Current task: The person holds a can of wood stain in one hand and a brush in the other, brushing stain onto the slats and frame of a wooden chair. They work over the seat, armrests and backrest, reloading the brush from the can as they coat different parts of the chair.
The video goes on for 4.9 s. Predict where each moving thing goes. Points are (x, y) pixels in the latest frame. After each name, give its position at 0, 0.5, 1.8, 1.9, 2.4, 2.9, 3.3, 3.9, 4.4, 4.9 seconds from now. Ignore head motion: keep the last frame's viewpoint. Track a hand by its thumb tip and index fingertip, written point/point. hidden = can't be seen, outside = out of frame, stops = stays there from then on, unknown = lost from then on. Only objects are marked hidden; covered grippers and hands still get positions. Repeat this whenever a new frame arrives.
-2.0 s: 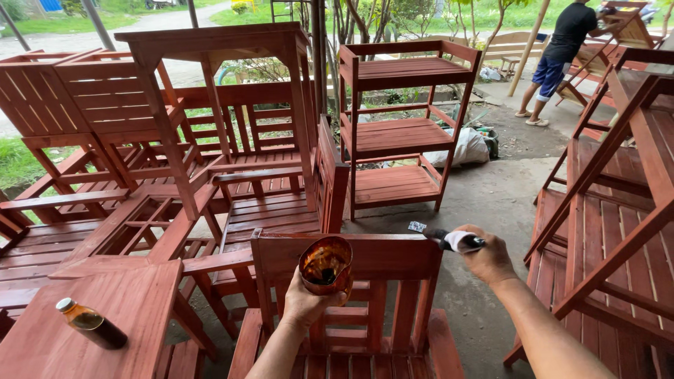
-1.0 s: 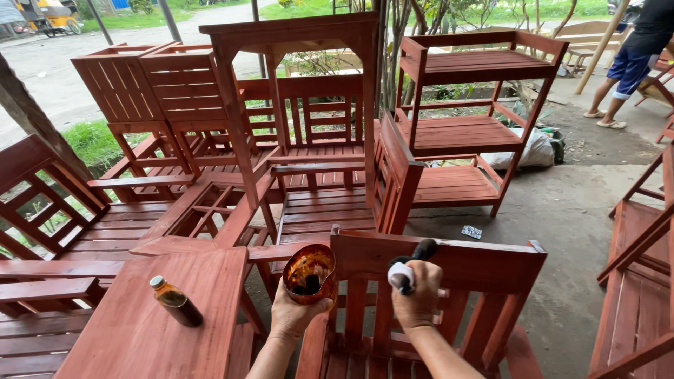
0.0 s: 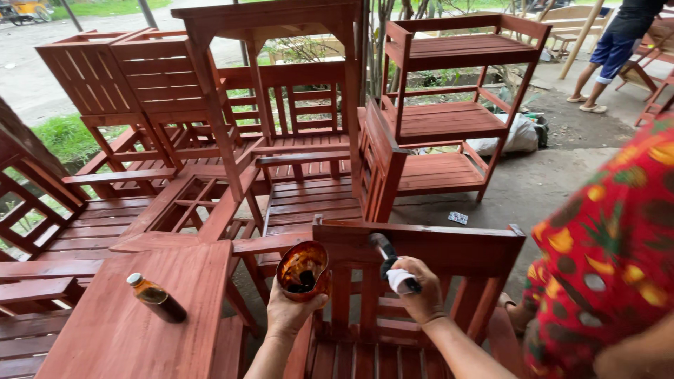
open can of wood stain: (303, 272) (355, 276) (263, 283) (266, 282) (327, 273) (371, 275) (333, 283) (276, 291) (277, 293) (335, 284)
black brush wrapped in white cloth: (394, 267) (502, 275) (318, 280) (315, 283) (418, 280) (519, 296) (478, 289) (352, 282) (324, 292) (421, 293)
left hand: (325, 295)/(296, 267) (378, 301)/(348, 269) (284, 304)/(256, 280) (288, 304)/(260, 282) (349, 298)/(320, 269) (392, 302)/(362, 270) (354, 308)/(324, 280) (296, 313)/(271, 288) (298, 314)/(269, 290) (356, 308)/(328, 282)
right hand: (393, 274)/(395, 269) (506, 278)/(506, 273) (314, 286)/(317, 279) (310, 290)/(314, 281) (417, 287)/(420, 280) (521, 304)/(522, 296) (472, 290)/(477, 287) (347, 286)/(350, 282) (320, 294)/(322, 289) (421, 297)/(421, 293)

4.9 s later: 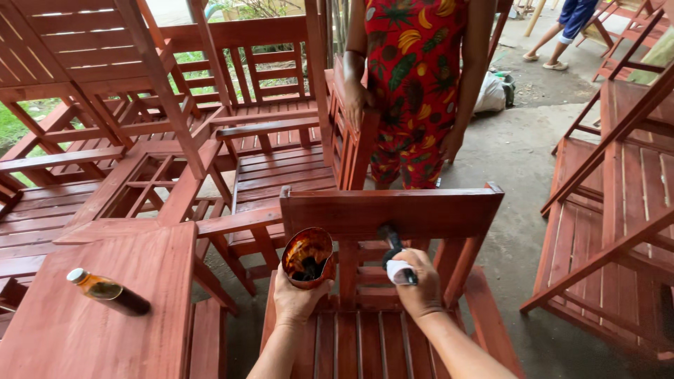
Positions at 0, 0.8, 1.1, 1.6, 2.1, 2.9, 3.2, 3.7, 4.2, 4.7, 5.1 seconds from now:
open can of wood stain: (307, 258) (317, 268) (295, 270) (295, 267) (304, 268) (312, 269) (278, 272) (244, 276) (247, 276) (292, 271) (334, 271)
black brush wrapped in white cloth: (397, 259) (452, 252) (379, 255) (376, 263) (372, 259) (443, 254) (381, 257) (293, 268) (316, 273) (377, 265) (450, 261)
left hand: (331, 280)/(300, 256) (340, 291)/(309, 265) (319, 293)/(287, 267) (321, 288)/(286, 263) (330, 290)/(297, 266) (339, 292)/(307, 266) (304, 294)/(271, 269) (268, 295)/(235, 274) (271, 294)/(238, 272) (315, 293)/(282, 269) (357, 294)/(325, 266)
right hand: (397, 263)/(397, 259) (449, 253)/(451, 251) (377, 257)/(377, 255) (380, 289)/(376, 280) (372, 269)/(370, 265) (440, 265)/(437, 259) (377, 269)/(373, 263) (290, 286)/(290, 277) (310, 278)/(311, 276) (379, 269)/(378, 264) (454, 266)/(454, 261)

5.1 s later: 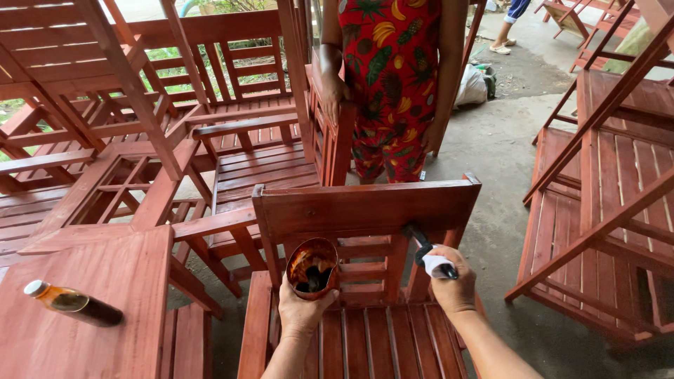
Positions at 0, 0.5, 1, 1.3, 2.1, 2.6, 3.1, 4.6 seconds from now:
open can of wood stain: (313, 270) (300, 273) (283, 284) (289, 283) (289, 295) (287, 302) (279, 310) (303, 305)
black brush wrapped in white cloth: (430, 255) (375, 275) (353, 270) (382, 265) (389, 264) (373, 269) (378, 252) (379, 288)
left hand: (336, 292)/(304, 265) (325, 295)/(291, 270) (305, 304)/(269, 281) (313, 304)/(278, 281) (312, 316)/(277, 291) (311, 322)/(278, 298) (302, 327)/(271, 307) (324, 326)/(295, 302)
right hand: (434, 259)/(433, 254) (375, 293)/(375, 286) (352, 283)/(350, 278) (380, 278)/(378, 271) (387, 271)/(389, 263) (372, 277)/(374, 267) (378, 256)/(381, 253) (378, 303)/(375, 298)

